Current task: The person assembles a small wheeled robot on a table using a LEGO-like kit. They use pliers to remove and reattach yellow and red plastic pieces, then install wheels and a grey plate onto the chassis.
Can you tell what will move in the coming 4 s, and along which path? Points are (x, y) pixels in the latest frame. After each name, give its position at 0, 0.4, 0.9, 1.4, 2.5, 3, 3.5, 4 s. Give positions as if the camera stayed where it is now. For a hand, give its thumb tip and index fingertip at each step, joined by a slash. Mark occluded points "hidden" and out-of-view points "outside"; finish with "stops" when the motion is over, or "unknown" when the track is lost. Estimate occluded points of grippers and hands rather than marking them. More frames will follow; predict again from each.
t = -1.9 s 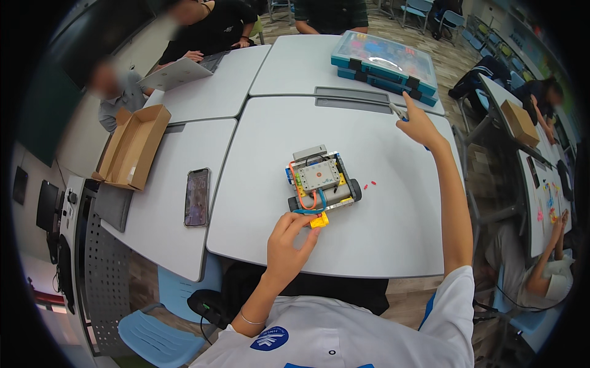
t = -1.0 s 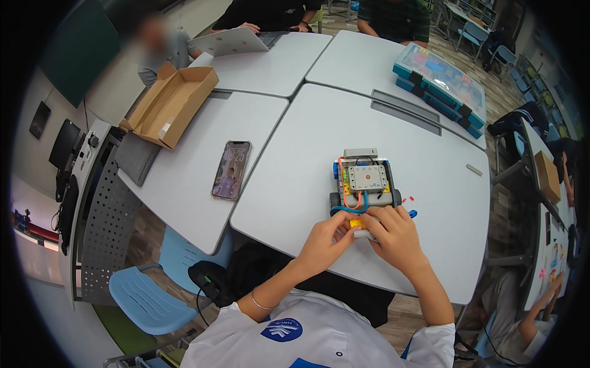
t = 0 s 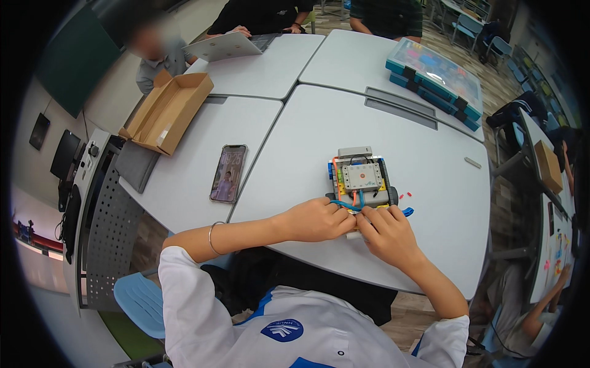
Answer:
blue-handled grey pliers: (378, 225) (373, 227) (373, 227) (370, 223) (376, 243) (353, 253) (343, 254) (352, 236)
yellow square connector block: hidden hidden hidden hidden (351, 227) (318, 216) (310, 212) (321, 223)
yellow bent beam: hidden hidden hidden hidden (358, 224) (329, 214) (321, 212) (331, 221)
left hand: (345, 227)/(339, 221) (347, 227)/(333, 221) (344, 228)/(334, 220) (344, 227)/(334, 220) (349, 219)/(345, 236) (315, 207)/(317, 221) (303, 198)/(317, 217) (322, 230)/(327, 215)
right hand: (363, 228)/(362, 218) (362, 228)/(361, 220) (363, 230)/(361, 221) (362, 227)/(359, 216) (363, 233)/(366, 227) (347, 260)/(334, 237) (329, 266)/(322, 244) (342, 243)/(349, 223)

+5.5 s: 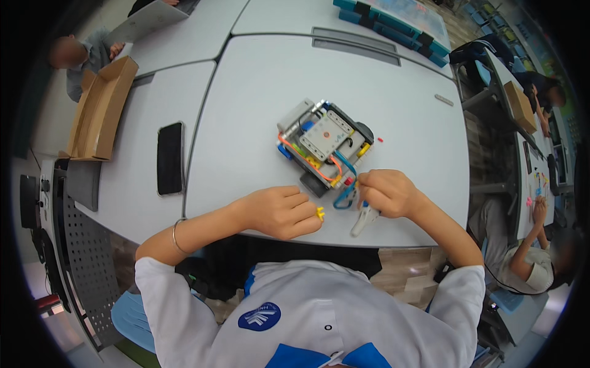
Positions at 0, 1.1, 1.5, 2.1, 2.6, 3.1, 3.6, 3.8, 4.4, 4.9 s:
blue-handled grey pliers: (368, 214) (311, 262) (317, 264) (405, 148) (400, 208) (398, 161) (385, 138) (410, 135) (393, 164) (385, 163)
yellow square connector block: (320, 213) (300, 196) (334, 192) (363, 202) (371, 211) (387, 170) (373, 150) stops
yellow bent beam: hidden hidden (307, 258) (389, 152) (389, 154) (389, 154) (383, 147) (398, 150) (375, 119) (383, 128)
left hand: (310, 214)/(303, 216) (291, 192)/(304, 193) (322, 190)/(336, 183) (341, 203)/(356, 189) (345, 219)/(361, 199) (338, 193)/(353, 186) (345, 177)/(361, 164) (366, 150)/(376, 134) (366, 132)/(375, 112) (367, 138)/(382, 120)
right hand: (361, 196)/(366, 188) (318, 264)/(312, 256) (321, 268)/(317, 258) (393, 157)/(400, 152) (372, 216)/(374, 201) (392, 171)/(397, 168) (384, 146)/(391, 138) (398, 141)/(401, 142) (378, 172)/(379, 161) (372, 174)/(368, 165)

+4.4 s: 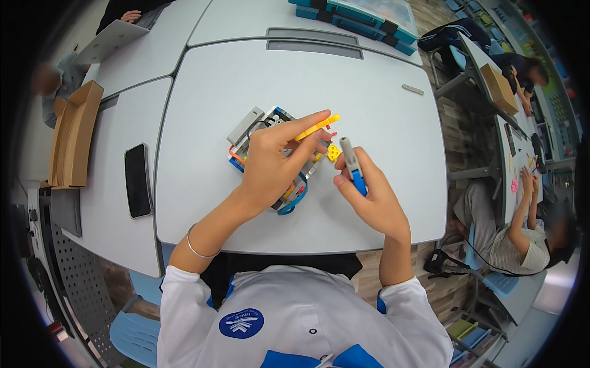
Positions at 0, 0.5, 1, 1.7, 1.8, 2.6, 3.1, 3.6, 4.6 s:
blue-handled grey pliers: (353, 167) (344, 167) (345, 167) (348, 166) (348, 166) (366, 173) (352, 160) (360, 159) (365, 159)
yellow bent beam: (317, 126) (327, 135) (326, 134) (330, 138) (329, 138) (286, 108) (289, 111) (324, 128) (344, 149)
small red pin: (328, 127) (331, 138) (330, 138) hidden hidden (341, 146) (329, 143) (339, 145) hidden
left hand: (318, 137)/(327, 114) (320, 143)/(334, 122) (319, 144)/(335, 121) (322, 148)/(337, 126) (323, 148)/(337, 126) (292, 114)/(301, 99) (297, 117)/(303, 106) (321, 127)/(325, 115) (341, 143)/(340, 141)
right hand: (337, 178)/(339, 164) (329, 181)/(326, 170) (331, 181)/(327, 173) (332, 170)/(331, 176) (332, 170)/(331, 180) (352, 177)/(353, 196) (349, 169)/(365, 168) (357, 173)/(374, 165) (358, 172)/(376, 169)

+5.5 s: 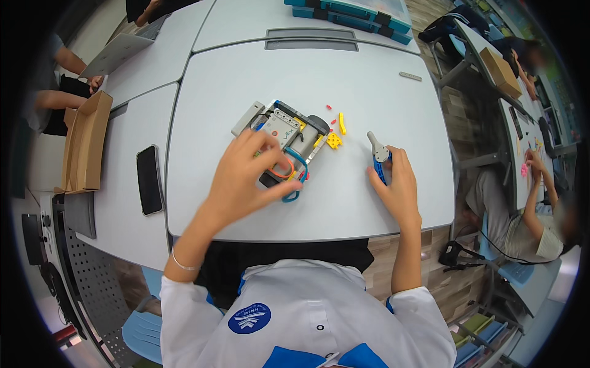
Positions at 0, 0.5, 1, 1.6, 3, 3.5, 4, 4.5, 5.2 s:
wheeled robot chassis: (284, 143) (281, 138) (272, 141) (270, 141) (271, 140) (277, 144) (282, 143) (284, 137) (288, 140)
blue-handled grey pliers: (380, 155) (332, 186) (312, 188) (304, 175) (304, 170) (305, 173) (313, 173) (319, 165) (320, 165)
small red pin: hidden (302, 173) (270, 168) (266, 169) (264, 165) (265, 164) (273, 166) (277, 157) (276, 159)
left hand: (293, 186)/(284, 164) (285, 176)/(278, 164) (250, 162)/(243, 150) (246, 160)/(242, 148) (240, 149)/(242, 139) (243, 142)/(249, 139) (251, 140)/(258, 140) (279, 175)/(258, 127) (274, 167)/(274, 141)
right hand: (370, 171)/(384, 151) (327, 200)/(331, 171) (312, 201)/(313, 169) (309, 190)/(309, 156) (306, 178)/(314, 152) (309, 176)/(318, 165) (317, 176)/(323, 162) (316, 172)/(326, 151) (322, 169)/(329, 152)

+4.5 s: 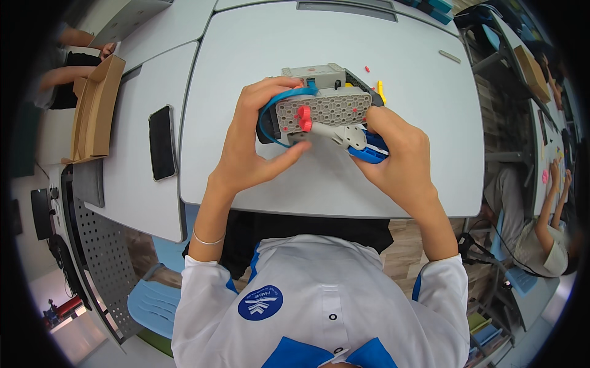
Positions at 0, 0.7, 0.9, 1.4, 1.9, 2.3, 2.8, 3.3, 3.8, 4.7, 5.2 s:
wheeled robot chassis: (319, 103) (323, 107) (325, 109) (289, 95) (300, 94) (303, 95) (311, 102) (316, 99) stops
blue-handled grey pliers: (354, 139) (355, 139) (359, 142) (415, 134) (408, 116) (414, 121) (413, 125) (416, 135) (425, 133) (422, 140) (420, 140)
small red pin: (308, 126) (307, 128) (310, 132) (382, 108) (382, 101) (390, 107) (392, 103) (391, 111) (400, 107) (371, 88) (374, 91)
left hand: (308, 147)/(290, 90) (304, 137)/(307, 107) (307, 141)/(313, 113) (270, 119)/(261, 90) (281, 116)/(273, 84) (283, 116)/(277, 83) (295, 151)/(298, 149) (336, 152)/(343, 135) (406, 113)/(399, 109) (367, 95)/(366, 92) (336, 144)/(330, 120)
right hand: (349, 147)/(363, 124) (358, 144)/(369, 125) (358, 147)/(371, 128) (411, 137)/(432, 135) (405, 122)/(423, 118) (409, 131)/(425, 119) (406, 136)/(422, 125) (403, 149)/(420, 130) (410, 143)/(425, 124) (407, 149)/(422, 132) (412, 146)/(425, 126)

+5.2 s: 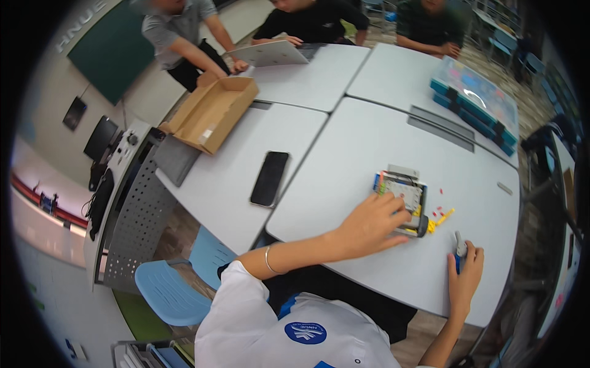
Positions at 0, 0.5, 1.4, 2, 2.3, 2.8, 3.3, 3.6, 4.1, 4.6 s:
left hand: (401, 239)/(404, 221) (380, 240)/(386, 224) (370, 231)/(373, 221) (372, 229)/(374, 219) (371, 228)/(374, 218) (372, 228)/(370, 210) (380, 237)/(372, 202) (379, 239)/(372, 206) (377, 240)/(371, 209) (374, 238)/(367, 208)
right hand: (452, 257)/(467, 242) (454, 250)/(466, 235) (391, 238)/(394, 228) (389, 236)/(390, 226) (382, 240)/(389, 226) (380, 239)/(390, 226) (387, 238)/(398, 222) (387, 241)/(398, 225) (383, 242)/(392, 241) (383, 242)/(390, 240)

